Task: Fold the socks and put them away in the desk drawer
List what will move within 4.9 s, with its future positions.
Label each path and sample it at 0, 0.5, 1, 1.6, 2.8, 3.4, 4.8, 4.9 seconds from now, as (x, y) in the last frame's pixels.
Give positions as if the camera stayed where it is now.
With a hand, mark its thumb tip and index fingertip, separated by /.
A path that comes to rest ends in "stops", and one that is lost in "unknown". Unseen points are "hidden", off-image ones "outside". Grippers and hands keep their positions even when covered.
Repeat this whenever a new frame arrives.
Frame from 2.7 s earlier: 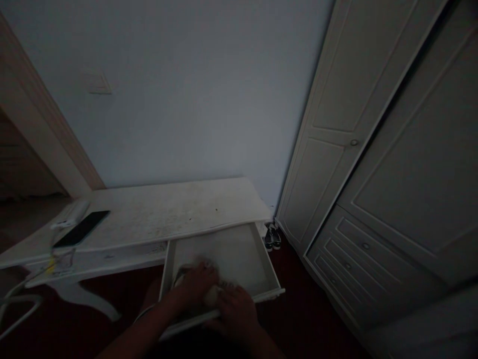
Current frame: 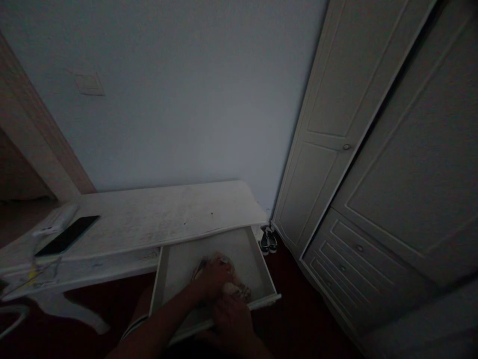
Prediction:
beige patterned cloth: (226, 281) (194, 275) (229, 245) (223, 273) (196, 290) (204, 260) (204, 254) (216, 253)
left hand: (227, 288)/(233, 285) (187, 280)/(198, 262) (227, 251)/(234, 236) (231, 300)/(235, 297) (207, 306)/(217, 295) (202, 267)/(210, 251) (212, 255)/(221, 239) (224, 259)/(236, 244)
right hand: (191, 344)/(212, 314) (191, 343)/(215, 317) (190, 345)/(214, 319) (205, 318)/(215, 316) (198, 336)/(212, 315) stops

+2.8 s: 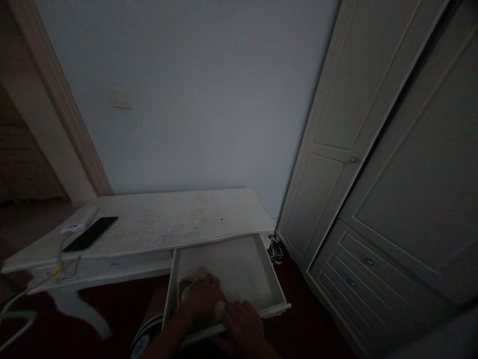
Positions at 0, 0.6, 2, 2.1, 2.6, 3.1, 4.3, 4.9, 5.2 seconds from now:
beige patterned cloth: (205, 294) (212, 265) (213, 259) (224, 259) (223, 279) (210, 274) (208, 287) (198, 259) (205, 266)
left hand: (216, 311)/(225, 300) (211, 271)/(219, 256) (220, 259)/(229, 244) (232, 264)/(244, 250) (233, 301)/(239, 291) (212, 290)/(224, 270) (217, 313)/(230, 301) (196, 265)/(209, 247) (196, 285)/(208, 256)

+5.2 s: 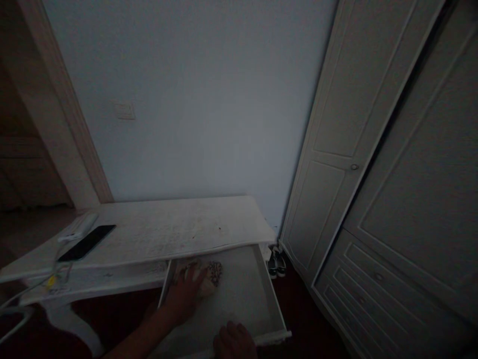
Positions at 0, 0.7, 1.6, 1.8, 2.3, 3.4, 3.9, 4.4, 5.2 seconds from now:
beige patterned cloth: (202, 279) (212, 264) (213, 303) (198, 296) (210, 270) (250, 310) (183, 328) (180, 331) (202, 269)
left hand: (191, 300)/(205, 268) (213, 268)/(221, 253) (209, 318)/(221, 311) (188, 308)/(204, 287) (220, 262)/(215, 257) (245, 327)/(259, 320) (174, 335)/(195, 329) (169, 343)/(190, 334) (198, 268)/(207, 258)
right hand: (197, 358)/(217, 342) outside/(215, 343) outside/(211, 340) outside/(216, 349) outside/(214, 349) outside/(214, 344) outside/(215, 346) outside/(214, 340) outside/(214, 345)

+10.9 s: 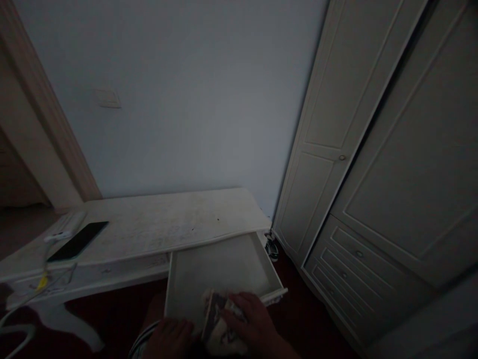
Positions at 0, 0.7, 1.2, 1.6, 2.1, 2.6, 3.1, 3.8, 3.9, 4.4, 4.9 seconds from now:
beige patterned cloth: (223, 324) (215, 286) (231, 284) (189, 317) (203, 308) (223, 312) (234, 289) (225, 308) (226, 300) (262, 282) (256, 270)
white desk drawer: (223, 282) (218, 263) stops
left hand: (189, 333)/(194, 330) (184, 294)/(189, 292) (204, 283)/(200, 293) (204, 267)/(205, 281) (205, 269)/(206, 284) (208, 279)/(203, 292) (210, 281)/(205, 289) (209, 288)/(205, 288) (208, 288)/(205, 287) (209, 285)/(206, 293) (209, 288)/(209, 284)
right hand: (230, 331)/(223, 309) (221, 302)/(215, 291) (231, 303)/(231, 280) (173, 336)/(171, 334) (185, 322)/(183, 307) (203, 325)/(204, 314) (236, 301)/(232, 284) (212, 316)/(212, 307) (225, 312)/(224, 308) (275, 292)/(271, 272) (215, 273)/(216, 259)

